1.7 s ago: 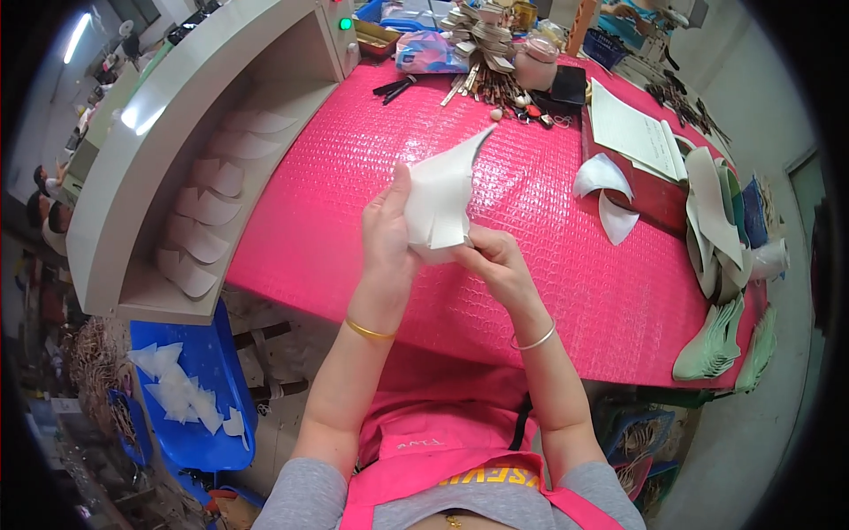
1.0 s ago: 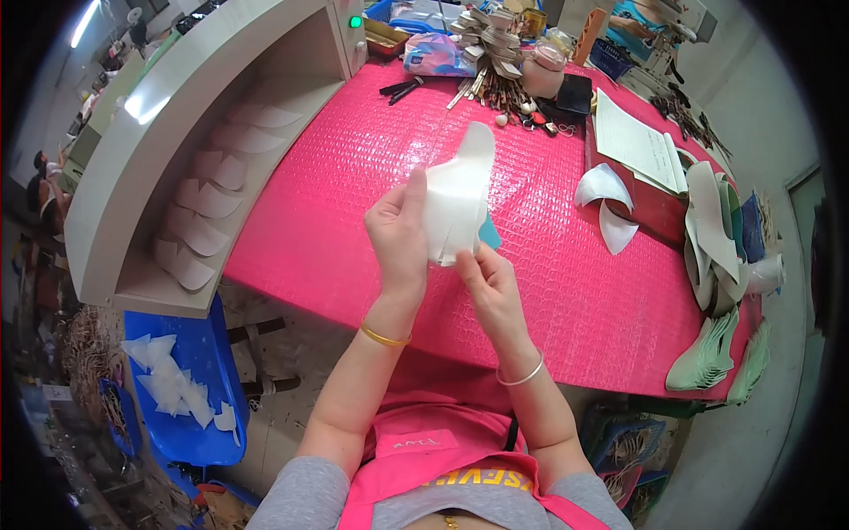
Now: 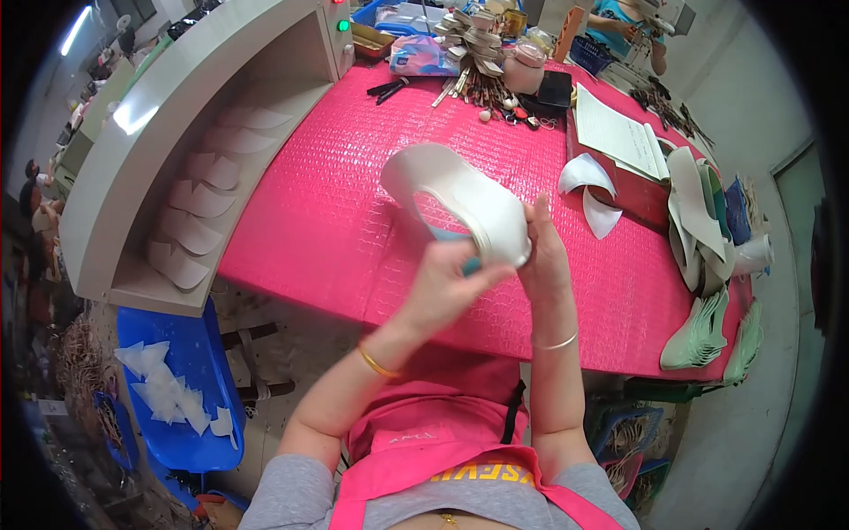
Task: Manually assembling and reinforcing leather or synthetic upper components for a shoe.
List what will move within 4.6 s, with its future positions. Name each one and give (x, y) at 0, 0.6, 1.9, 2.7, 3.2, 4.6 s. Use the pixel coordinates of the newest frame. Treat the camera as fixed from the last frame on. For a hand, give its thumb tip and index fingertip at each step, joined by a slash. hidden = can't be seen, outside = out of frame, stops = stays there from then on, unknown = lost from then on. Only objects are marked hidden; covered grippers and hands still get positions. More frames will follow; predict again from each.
mint green shoe upper with teal lining: (467, 209) (465, 173) (454, 192) (496, 161) (486, 202) (500, 194)
left hand: (505, 267)/(507, 250) (439, 212)/(418, 168) (432, 138)/(475, 154) (506, 243)/(520, 212) (462, 235)/(487, 210) (471, 232)/(487, 225)
right hand: (537, 197)/(503, 207) (440, 202)/(443, 183) (497, 138)/(505, 138) (550, 121)/(544, 141) (502, 134)/(510, 153) (512, 118)/(522, 137)

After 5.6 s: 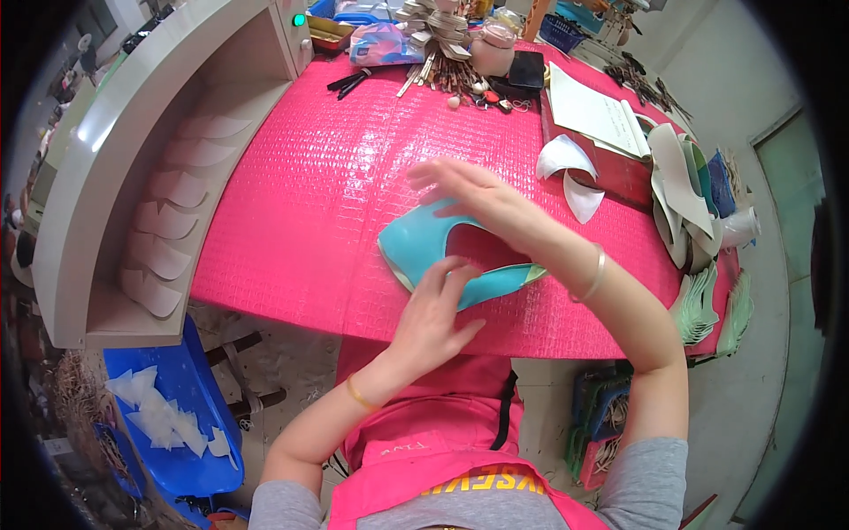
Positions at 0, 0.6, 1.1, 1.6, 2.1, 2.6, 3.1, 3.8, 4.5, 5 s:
mint green shoe upper with teal lining: (444, 252) (457, 254) (452, 254) (445, 251) (466, 240) (447, 187) (406, 222) (404, 218) (411, 223) (424, 215)
left hand: (473, 305)/(473, 267) (402, 318)/(407, 286) (390, 362)/(397, 337) (475, 307)/(477, 275) (489, 296)/(480, 280) (445, 253)/(445, 250) (441, 263)/(430, 254) (438, 253)/(434, 234) (468, 285)/(477, 258) (490, 275)/(497, 247)
right hand: (434, 174)/(413, 175) (452, 261)/(452, 257) (443, 262)/(458, 260) (454, 259)/(441, 230) (526, 278)/(524, 273) (492, 246)/(488, 237) (469, 256)/(470, 242) (461, 258)/(463, 240) (475, 242)/(476, 235) (493, 238)/(494, 232)

